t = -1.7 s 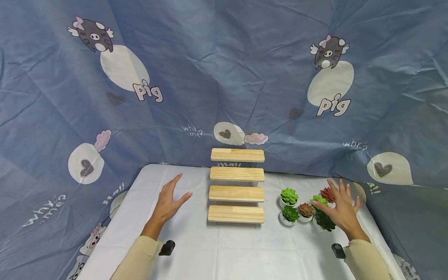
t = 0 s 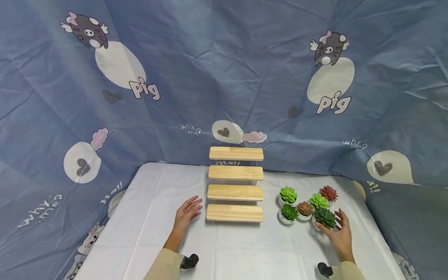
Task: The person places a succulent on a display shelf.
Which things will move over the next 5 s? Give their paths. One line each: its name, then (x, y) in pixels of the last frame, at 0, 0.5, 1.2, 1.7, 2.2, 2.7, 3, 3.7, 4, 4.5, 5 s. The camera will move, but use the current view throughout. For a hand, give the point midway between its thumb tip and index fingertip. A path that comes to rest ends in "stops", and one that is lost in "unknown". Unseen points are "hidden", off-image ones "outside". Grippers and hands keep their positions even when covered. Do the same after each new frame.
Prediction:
large dark green potted succulent: (323, 219) (324, 219) (324, 219) (324, 219) (328, 221) (320, 215) (304, 212) (267, 202) (255, 199) (236, 202) (227, 205)
left hand: (194, 200) (202, 209) (206, 211) stops
right hand: (325, 215) (321, 221) (321, 223) (321, 223) (323, 224) (315, 218) (300, 214) (266, 204) (252, 202) (234, 205) (228, 208)

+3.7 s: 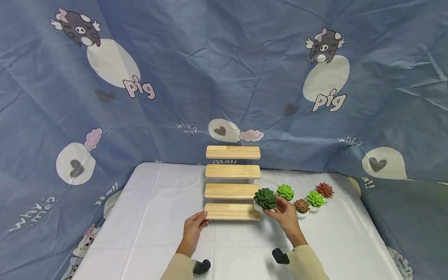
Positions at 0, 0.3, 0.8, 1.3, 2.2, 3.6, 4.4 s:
large dark green potted succulent: (265, 200) (252, 198) (233, 201) (225, 204) (221, 205) stops
right hand: (264, 202) (250, 201) (232, 203) (225, 207) (222, 207) (289, 211) (281, 213)

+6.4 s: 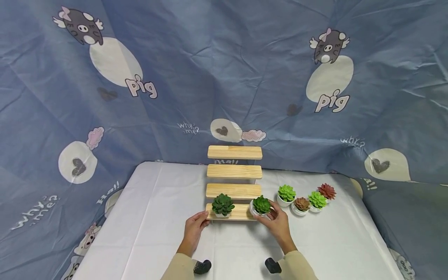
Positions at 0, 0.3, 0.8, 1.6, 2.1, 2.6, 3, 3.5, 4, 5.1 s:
small dark green potted succulent: (260, 207) (253, 207) (246, 207) stops
right hand: (256, 207) (248, 208) (242, 208) (242, 209) (266, 216) (291, 218) (299, 218) (298, 212) (295, 207) (294, 209)

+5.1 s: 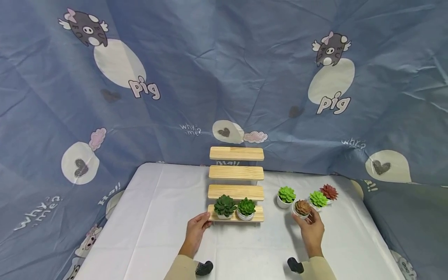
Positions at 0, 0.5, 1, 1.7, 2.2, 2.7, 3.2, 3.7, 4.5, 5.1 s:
brown potted succulent: (302, 209) (287, 203) (272, 190) (248, 184) (239, 186) (236, 188) (234, 188) (230, 188) stops
right hand: (296, 210) (281, 202) (267, 190) (244, 184) (234, 187) (231, 189) (230, 189) (228, 189) (247, 188) (274, 185)

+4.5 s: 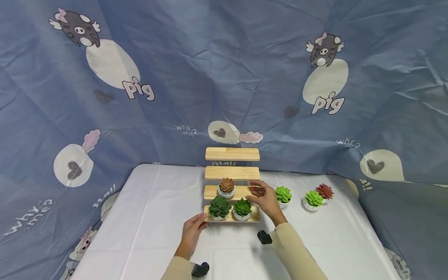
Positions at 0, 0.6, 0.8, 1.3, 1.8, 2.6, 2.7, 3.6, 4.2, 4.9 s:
larger lime green potted succulent: (283, 196) (283, 196) (283, 196) (283, 196) (282, 196) (282, 197) (282, 197) (279, 192) (273, 188) (258, 183)
right hand: (243, 189) (270, 185) (275, 186) (281, 191) (279, 194) (278, 197) (278, 197) (274, 192) (267, 187) (252, 184)

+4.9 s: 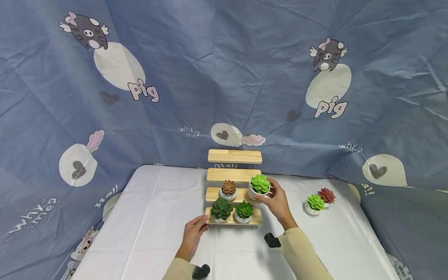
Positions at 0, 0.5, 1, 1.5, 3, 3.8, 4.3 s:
larger lime green potted succulent: (260, 186) (253, 186) (250, 187) stops
right hand: (254, 186) (248, 187) (246, 188) (244, 189) (282, 202) (307, 215) (311, 210)

